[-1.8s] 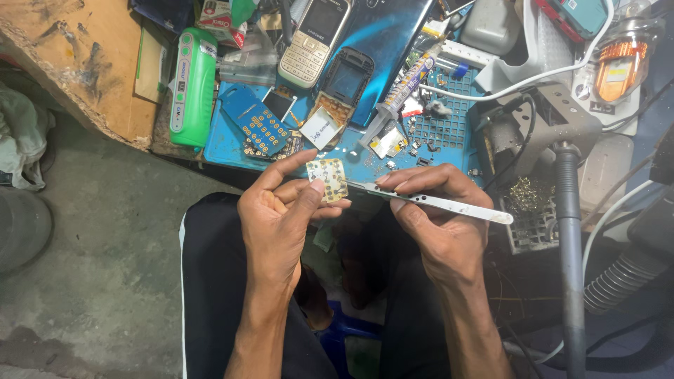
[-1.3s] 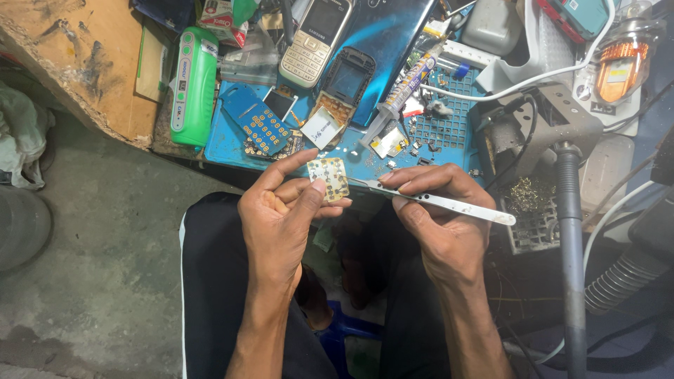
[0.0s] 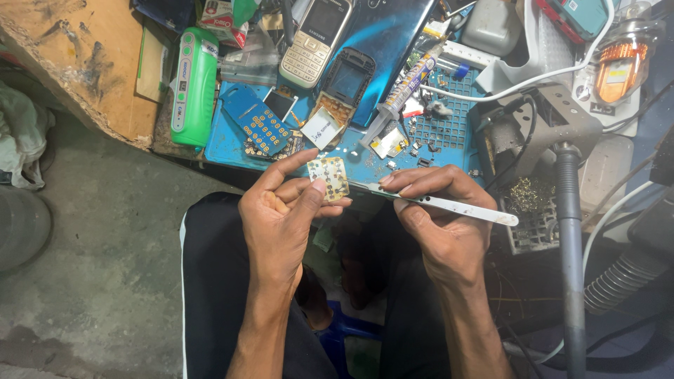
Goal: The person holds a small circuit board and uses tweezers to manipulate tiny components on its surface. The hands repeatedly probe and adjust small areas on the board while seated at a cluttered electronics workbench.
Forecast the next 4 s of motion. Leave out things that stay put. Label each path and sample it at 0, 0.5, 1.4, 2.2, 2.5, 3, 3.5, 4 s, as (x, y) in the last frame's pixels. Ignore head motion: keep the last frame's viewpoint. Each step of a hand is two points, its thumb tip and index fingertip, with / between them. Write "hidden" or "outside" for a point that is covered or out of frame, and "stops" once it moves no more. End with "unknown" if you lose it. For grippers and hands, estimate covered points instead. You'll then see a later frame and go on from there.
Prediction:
small white keypad circuit board: (329, 178) (320, 174) (316, 173) (319, 173) (324, 174) stops
metal tweezers: (435, 202) (452, 192) (424, 188) (426, 192) stops
left hand: (324, 179)/(315, 152) (316, 177)/(305, 148) (311, 177)/(300, 148) (314, 177)/(304, 149) (319, 178)/(308, 150) stops
right hand: (403, 202)/(408, 196) (418, 188)/(431, 176) (389, 179)/(399, 164) (391, 179)/(398, 169) (393, 180)/(401, 169) (391, 180)/(399, 171) (394, 179)/(403, 168) (394, 176)/(405, 167)

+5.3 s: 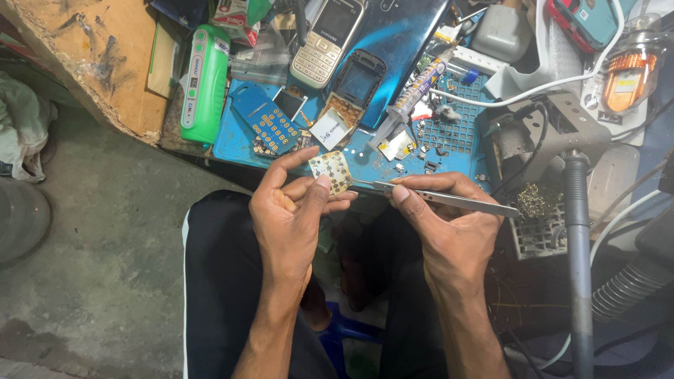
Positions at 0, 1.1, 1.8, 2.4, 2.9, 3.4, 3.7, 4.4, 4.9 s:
metal tweezers: (435, 197) (429, 199) (430, 200) (430, 199) (430, 198) (429, 199) (425, 202) (424, 212) (429, 214)
left hand: (327, 176)/(318, 148) (332, 176)/(324, 150) (334, 180)/(330, 149) (339, 180)/(336, 147) (335, 188)/(334, 146) (334, 185)/(333, 145) stops
right hand: (400, 189)/(409, 182) (389, 193)/(396, 186) (389, 192)/(396, 185) (391, 192)/(398, 184) (392, 191)/(399, 184) (390, 195)/(398, 182) (388, 196)/(395, 185) (383, 205)/(389, 195) (385, 206)/(392, 196)

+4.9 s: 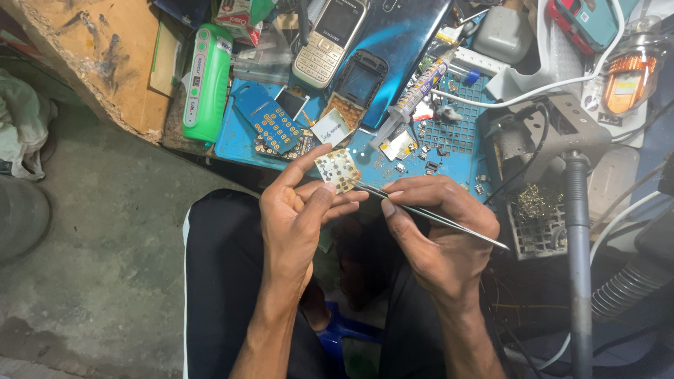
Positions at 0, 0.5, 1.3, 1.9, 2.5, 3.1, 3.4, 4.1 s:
metal tweezers: (431, 215) (426, 217) (427, 216) (426, 216) (425, 214) (453, 202) (437, 199) (427, 200)
left hand: (332, 183)/(332, 145) (332, 184)/(332, 146) (332, 183)/(332, 146) (332, 183)/(332, 145) (332, 183)/(332, 145) (325, 185)/(324, 148) (320, 185)/(319, 151) (321, 185)/(318, 150)
right hand: (387, 207)/(394, 197) (385, 210)/(390, 202) (386, 207)/(390, 199) (385, 208)/(390, 200) (383, 206)/(389, 198) (417, 184)/(430, 179) (399, 183)/(409, 175) (395, 182)/(400, 175)

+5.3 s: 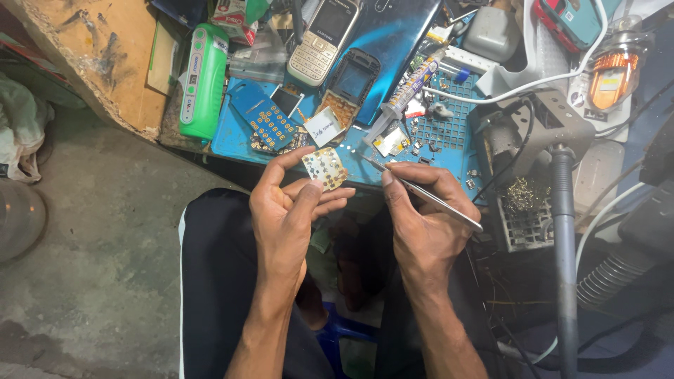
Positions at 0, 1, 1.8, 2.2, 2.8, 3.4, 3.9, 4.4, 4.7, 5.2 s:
metal tweezers: (421, 192) (419, 189) (414, 194) (418, 193) (414, 194) (408, 198) (418, 194) (417, 195) stops

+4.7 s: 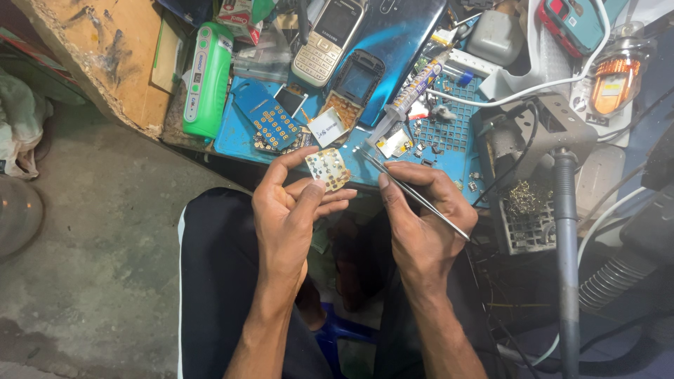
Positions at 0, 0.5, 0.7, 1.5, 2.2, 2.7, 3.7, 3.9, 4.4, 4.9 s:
metal tweezers: (416, 196) (415, 195) (415, 195) (431, 196) (407, 206) (404, 204) (409, 206) (412, 206) (407, 212) (407, 215)
right hand: (386, 179)/(392, 168) (386, 179)/(393, 170) (386, 178)/(393, 169) (398, 186)/(410, 177) (375, 203)/(380, 192) (371, 202)/(378, 190) (376, 204)/(381, 193) (379, 203)/(385, 192) (372, 208)/(378, 197) (372, 210)/(376, 199)

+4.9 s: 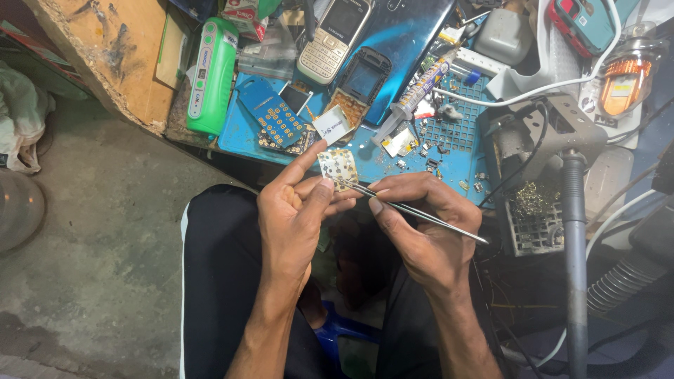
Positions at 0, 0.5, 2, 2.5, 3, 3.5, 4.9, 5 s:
metal tweezers: (413, 212) (414, 202) (415, 195) (410, 195) (412, 195) (413, 196) (408, 198) (407, 197)
right hand: (378, 207)/(382, 195) (383, 199)/(389, 189) (383, 194)/(389, 182) (379, 193)/(387, 181) (380, 192)/(388, 181) (380, 192)/(388, 180) (376, 194)/(384, 184) (375, 194)/(383, 182)

